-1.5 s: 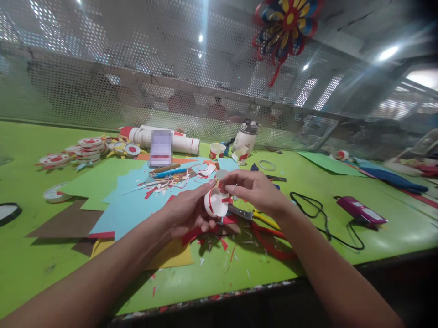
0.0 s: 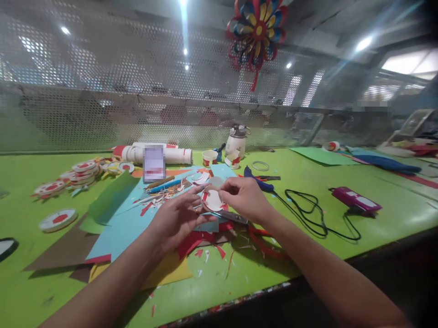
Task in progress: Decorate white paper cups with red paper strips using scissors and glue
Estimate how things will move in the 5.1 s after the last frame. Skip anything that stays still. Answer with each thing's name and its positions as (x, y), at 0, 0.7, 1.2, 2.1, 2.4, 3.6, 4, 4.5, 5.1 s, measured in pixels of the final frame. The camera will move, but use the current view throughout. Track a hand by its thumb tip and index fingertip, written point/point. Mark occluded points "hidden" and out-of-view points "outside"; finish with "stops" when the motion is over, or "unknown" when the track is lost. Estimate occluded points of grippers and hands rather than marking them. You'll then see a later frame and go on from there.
shallow white paper cup base with red strips: (214, 200) (213, 200) (207, 198) (207, 189) (208, 192) stops
left hand: (202, 200)/(209, 186) (205, 195)/(212, 187) (202, 191)/(208, 186) (199, 189)/(204, 175) (202, 192)/(206, 177) (207, 195)/(207, 178) (206, 195)/(207, 179) (205, 195)/(207, 178) (201, 193)/(206, 177)
right hand: (223, 194)/(220, 199) (225, 196)/(224, 202) (222, 184)/(227, 197) (219, 189)/(225, 203) (217, 197)/(225, 207) (221, 197)/(227, 204) (222, 196)/(226, 204) (221, 196)/(227, 204) (228, 177)/(232, 195)

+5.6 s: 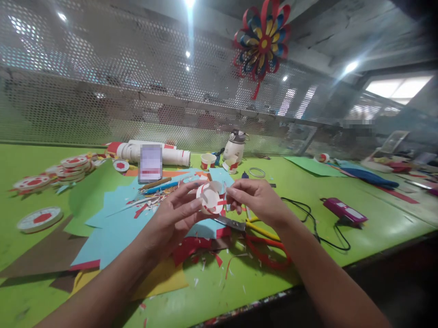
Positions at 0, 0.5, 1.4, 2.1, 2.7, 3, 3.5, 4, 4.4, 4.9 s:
shallow white paper cup base with red strips: (211, 199) (206, 199) (202, 202) (198, 196) (193, 189) (195, 188) (197, 196) (199, 197) stops
blue hot glue gun: (246, 177) (251, 185) (248, 185) (251, 181) (255, 168) (242, 175) (238, 188) (243, 191) (241, 194) (238, 196)
left hand: (202, 200)/(206, 182) (198, 194)/(204, 183) (195, 195)/(206, 193) (189, 190)/(197, 188) (184, 188)/(192, 184) (185, 189)/(191, 184) (192, 190)/(198, 186) (193, 192)/(201, 188) (194, 192)/(202, 185) (199, 193)/(205, 186)
right hand: (227, 191)/(228, 201) (245, 176)/(245, 186) (256, 188)/(254, 188) (256, 189)/(253, 183) (255, 175)/(250, 176) (248, 185)/(240, 193) (247, 198)/(246, 207) (251, 205)/(249, 212) (248, 207)/(246, 214) (245, 208)/(245, 214)

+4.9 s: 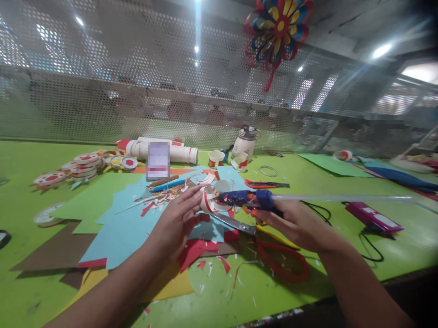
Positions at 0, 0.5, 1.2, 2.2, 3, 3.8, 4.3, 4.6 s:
shallow white paper cup base with red strips: (207, 200) (208, 200) (206, 197) (185, 180) (208, 198) (206, 199) stops
blue hot glue gun: (249, 199) (248, 199) (252, 196) (255, 192) (267, 194) stops
left hand: (205, 194)/(212, 187) (205, 194)/(212, 186) (203, 193)/(209, 184) (179, 176)/(184, 176) (200, 193)/(209, 184) (202, 194)/(211, 187) (199, 194)/(207, 185) (199, 192)/(209, 184)
right hand: (257, 212)/(256, 219) (255, 213)/(255, 218) (259, 208)/(261, 216) (259, 191)/(251, 188) (221, 205)/(218, 211) (215, 207)/(209, 216) (216, 206)/(207, 215) (216, 205)/(211, 214)

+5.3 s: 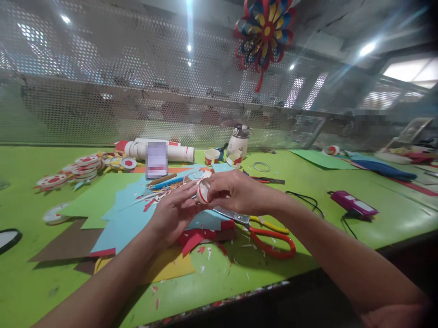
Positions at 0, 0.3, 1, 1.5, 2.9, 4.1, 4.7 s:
shallow white paper cup base with red strips: (203, 190) (203, 185) (214, 189) (215, 189) (218, 194) stops
left hand: (200, 187)/(207, 179) (196, 182)/(202, 175) (207, 190)/(208, 173) (209, 191)/(209, 175) (214, 193)/(212, 180) (214, 192)/(211, 179) (217, 193)/(215, 181)
right hand: (210, 202)/(214, 210) (217, 189)/(218, 190) (227, 180)/(229, 181) (226, 183)/(229, 181) (219, 187)/(220, 184) (220, 189)/(218, 178) (221, 188)/(218, 179)

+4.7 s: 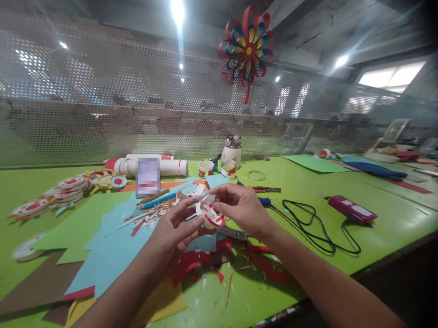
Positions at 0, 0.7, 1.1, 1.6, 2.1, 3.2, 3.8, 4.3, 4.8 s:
left hand: (207, 214)/(205, 199) (208, 216)/(207, 201) (209, 217)/(207, 201) (210, 220)/(209, 203) (207, 218)/(206, 201) (210, 221)/(207, 200) (209, 219)/(206, 199) (206, 216)/(204, 198) (205, 214)/(200, 192)
right hand: (212, 206)/(209, 196) (212, 205)/(209, 197) (213, 206)/(208, 197) (215, 207)/(208, 200) (214, 205)/(209, 200) (214, 204)/(214, 209) (213, 204)/(214, 209) (220, 195)/(217, 200) (220, 195)/(220, 206)

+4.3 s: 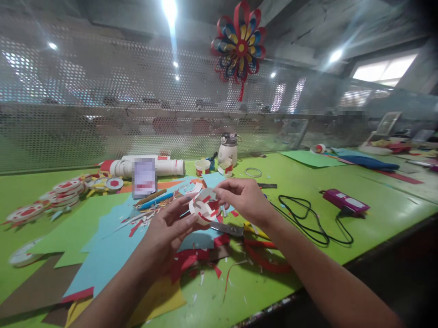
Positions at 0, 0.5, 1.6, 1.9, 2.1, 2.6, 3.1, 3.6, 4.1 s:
shallow white paper cup base with red strips: (203, 208) (199, 204) (211, 217) (213, 218) (213, 219) (213, 221) (210, 217) (208, 219) (200, 215)
left hand: (200, 213)/(199, 196) (200, 212)/(195, 190) (198, 211)/(208, 204) (202, 216)/(209, 208) (203, 216)/(212, 209) (202, 218)/(209, 208) (200, 214)/(205, 203) (197, 214)/(204, 204) (188, 212)/(199, 192)
right hand: (214, 192)/(212, 198) (214, 193)/(215, 203) (226, 214)/(229, 221) (227, 217)/(231, 220) (226, 219)/(231, 221) (227, 218)/(229, 221) (219, 207)/(217, 210) (212, 206)/(215, 212) (211, 199)/(215, 212)

